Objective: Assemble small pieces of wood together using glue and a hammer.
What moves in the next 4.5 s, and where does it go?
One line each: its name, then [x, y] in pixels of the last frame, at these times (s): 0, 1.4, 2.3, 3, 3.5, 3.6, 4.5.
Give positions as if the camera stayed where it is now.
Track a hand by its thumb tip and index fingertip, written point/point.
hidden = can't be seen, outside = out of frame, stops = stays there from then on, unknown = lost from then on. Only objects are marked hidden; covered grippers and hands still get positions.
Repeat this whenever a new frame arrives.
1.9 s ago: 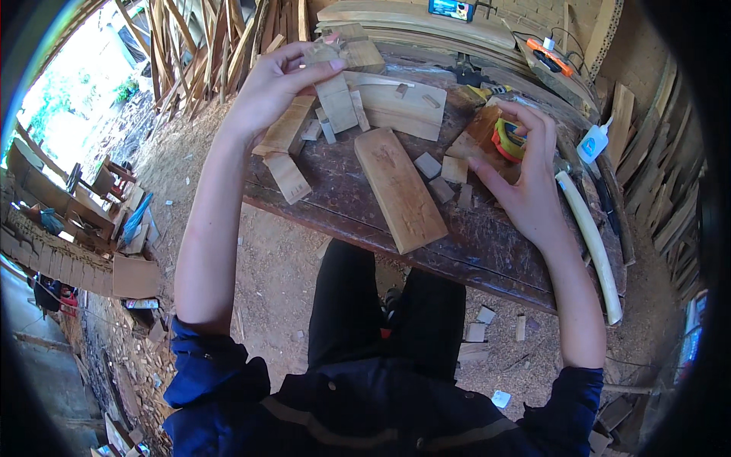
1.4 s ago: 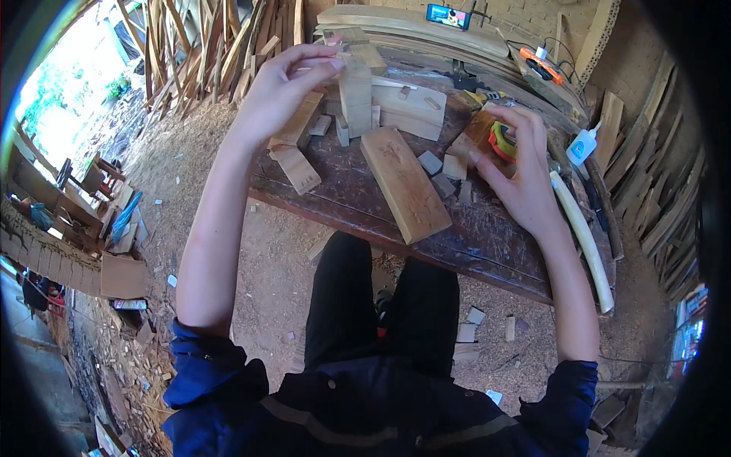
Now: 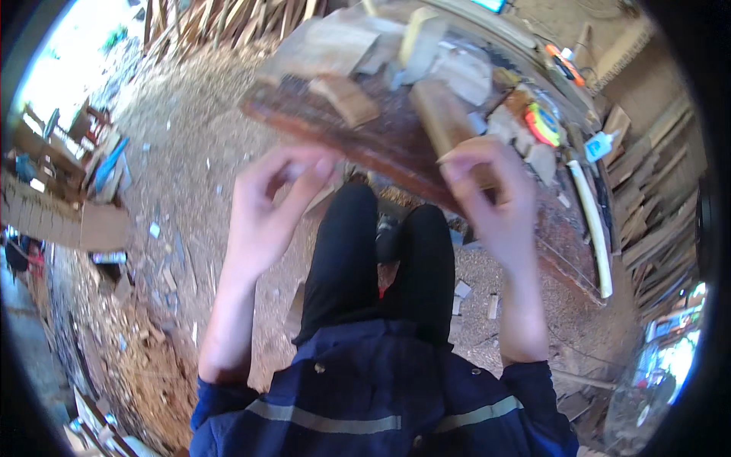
yellow and silver tape measure with strap: hidden hidden [475, 52] [475, 52] [479, 65] [480, 68] outside
left hand: [326, 167]/[332, 160] [138, 86]/[145, 98] [154, 60]/[161, 66] outside outside outside outside
right hand: [453, 168]/[455, 161] [185, 253]/[196, 249] [172, 47]/[172, 57] outside [470, 66]/[493, 66] [473, 70]/[496, 68] outside

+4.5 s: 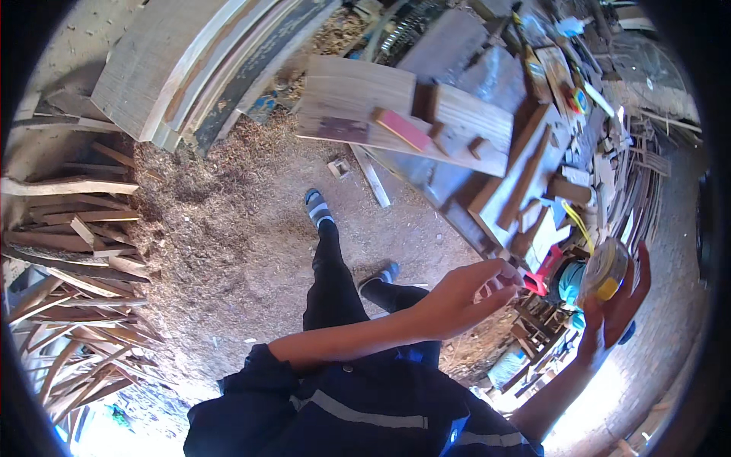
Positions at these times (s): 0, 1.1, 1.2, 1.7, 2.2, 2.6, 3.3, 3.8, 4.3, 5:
yellow and silver tape measure with strap: [604, 272] [373, 318] [350, 304] [339, 250] [328, 261] [301, 273] [254, 286] [282, 285] [331, 308] hidden
brown tiered wooden assembly: [339, 168] [339, 168] [339, 168] [339, 168] [340, 187] [306, 204] [275, 271] [302, 295] [359, 325] [426, 342]
small wooden block: hidden hidden hidden hidden hidden hidden hidden hidden [383, 314] [502, 332]
left hand: [515, 295]/[517, 283] [373, 306]/[378, 298] [348, 296]/[352, 289] [337, 243]/[343, 238] [328, 252]/[331, 247] [299, 265]/[303, 255] [240, 277]/[254, 259] [287, 284]/[296, 263] [339, 314]/[349, 292] [425, 355]/[426, 335]
right hand: [596, 299]/[634, 246] [382, 316]/[384, 296] [358, 285]/[359, 271] [368, 161]/[384, 159] [336, 195]/[331, 194] [304, 203]/[294, 198] [281, 270]/[256, 249] [326, 290]/[302, 267] [389, 326]/[379, 306] [514, 342]/[506, 332]

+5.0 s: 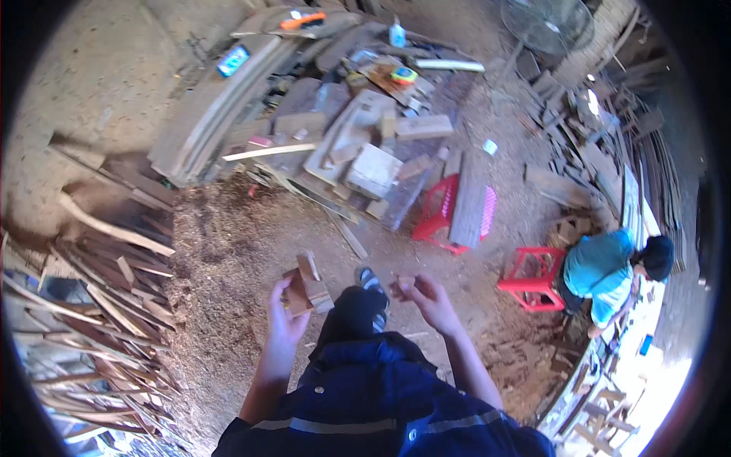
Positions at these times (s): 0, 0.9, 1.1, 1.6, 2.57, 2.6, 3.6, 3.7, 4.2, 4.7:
yellow and silver tape measure with strap: hidden [297, 271] [301, 267] [312, 254] [380, 217] [382, 215] [421, 146] [429, 133] [433, 113] [437, 117]
brown tiered wooden assembly: [307, 287] [316, 261] [323, 232] [325, 219] [406, 178] [410, 177] [436, 72] [423, 69] [396, 69] [393, 76]
small wooden block: [403, 286] [382, 125] [331, 103] [298, 119] [299, 123] [299, 123] [299, 123] [299, 123] [299, 123] hidden
left hand: [287, 279]/[298, 271] [298, 273]/[301, 264] [308, 248]/[310, 239] [314, 243]/[314, 235] [389, 194]/[366, 192] [394, 190]/[371, 188] [428, 144]/[423, 135] [439, 137]/[431, 121] [449, 112]/[442, 94] [455, 109]/[437, 103]
right hand: [407, 283]/[399, 279] [389, 132]/[375, 114] [337, 108]/[316, 91] [313, 119]/[294, 105] [427, 190]/[415, 167] [431, 189]/[420, 167] [440, 69]/[436, 61] [430, 65]/[425, 55] [402, 61]/[390, 51] [409, 71]/[397, 60]

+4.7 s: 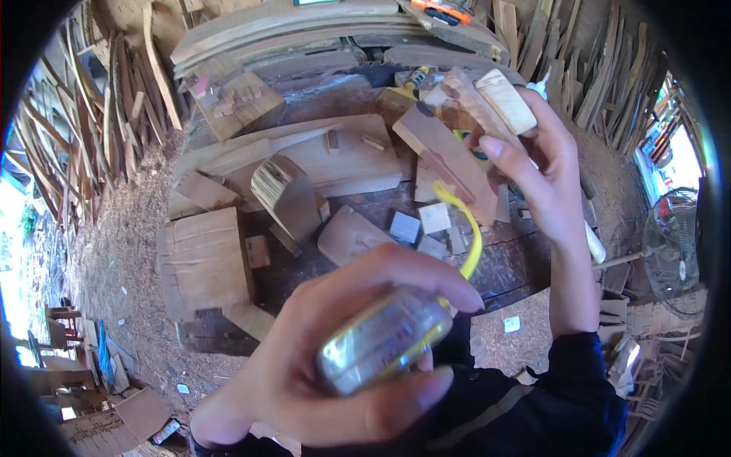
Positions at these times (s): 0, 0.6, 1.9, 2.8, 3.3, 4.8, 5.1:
pale wooden block with side tabs: [286, 200] [286, 200] [286, 200] [286, 200] [286, 200] [329, 80] [320, 72]
yellow and silver tape measure with strap: [384, 340] [422, 208] outside [209, 145] [239, 184] [271, 180] [271, 180]
brown tiered wooden assembly: [463, 137] [507, 110] [450, 155] [467, 153] [465, 157] [453, 145] [451, 162]
left hand: [450, 391]/[453, 290] [462, 228]/[465, 179] outside/[228, 446] [234, 136]/[233, 120] [232, 182]/[221, 133] [344, 64]/[316, 77] [322, 44]/[310, 50]
right hand: [490, 143]/[488, 101] [528, 122]/[540, 79] [470, 160]/[478, 101] [476, 154]/[485, 103] [482, 159]/[489, 104] [465, 145]/[471, 97] [465, 164]/[468, 109]

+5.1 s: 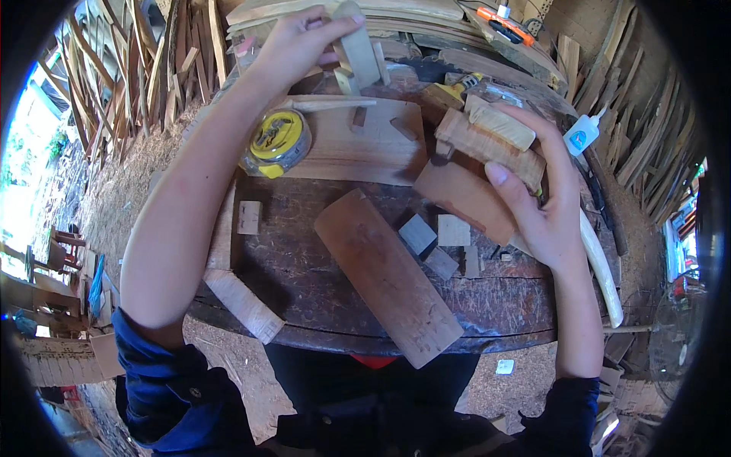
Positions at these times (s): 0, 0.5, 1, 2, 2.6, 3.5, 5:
pale wooden block with side tabs: [358, 48] [356, 28] [370, 42] [426, 43] [395, 47] [394, 52] [404, 51]
brown tiered wooden assembly: [480, 166] [450, 212] [455, 202] stops
left hand: [364, 21]/[354, 28] outside [357, 4]/[360, 12] [399, 82]/[393, 72] [402, 98]/[388, 89] [398, 80]/[395, 51] [395, 102]/[398, 79]
right hand: [493, 169]/[506, 107] [476, 201]/[475, 140] [426, 69]/[417, 67] [447, 20]/[444, 22] [426, 1]/[418, 3] [412, 17]/[435, 23] [434, 5]/[419, 5]

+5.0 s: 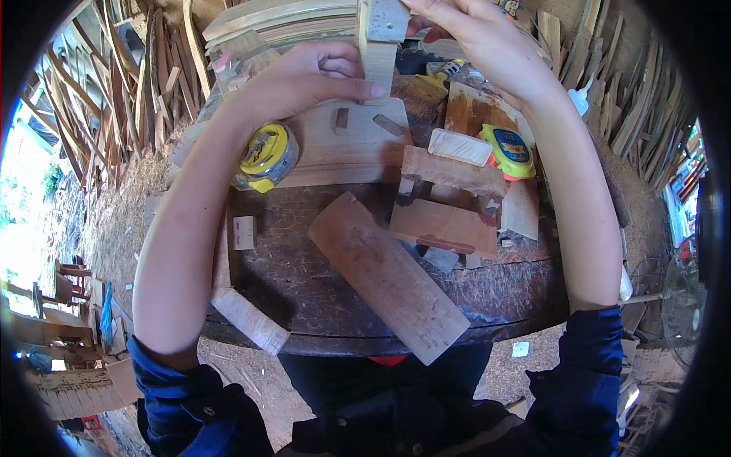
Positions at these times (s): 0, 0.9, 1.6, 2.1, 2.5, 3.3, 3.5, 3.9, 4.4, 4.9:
pale wooden block with side tabs: [379, 46] [377, 28] [387, 49] [381, 53] [380, 55] [571, 97] [563, 115] [583, 128] [617, 156] [615, 213]
brown tiered wooden assembly: [450, 194] [450, 194] [450, 194] [450, 194] [450, 194] [450, 194] [434, 185] [503, 185] [542, 255] [537, 248]
left hand: [377, 98]/[378, 75] [372, 65]/[375, 61] [350, 51]/[348, 8] [351, 37]/[363, 30] [348, 39]/[363, 33] [431, 141]/[432, 100] [408, 199]/[406, 140] [459, 190]/[456, 150] [521, 267]/[527, 213] [521, 261]/[521, 206]
right hand: outside outside/[397, 22] [401, 83]/[380, 45] [391, 95]/[369, 59] [381, 74]/[370, 43] [576, 78]/[553, 46] [582, 92]/[553, 80] [606, 90]/[581, 81] [668, 120]/[647, 89] [637, 212]/[648, 129]

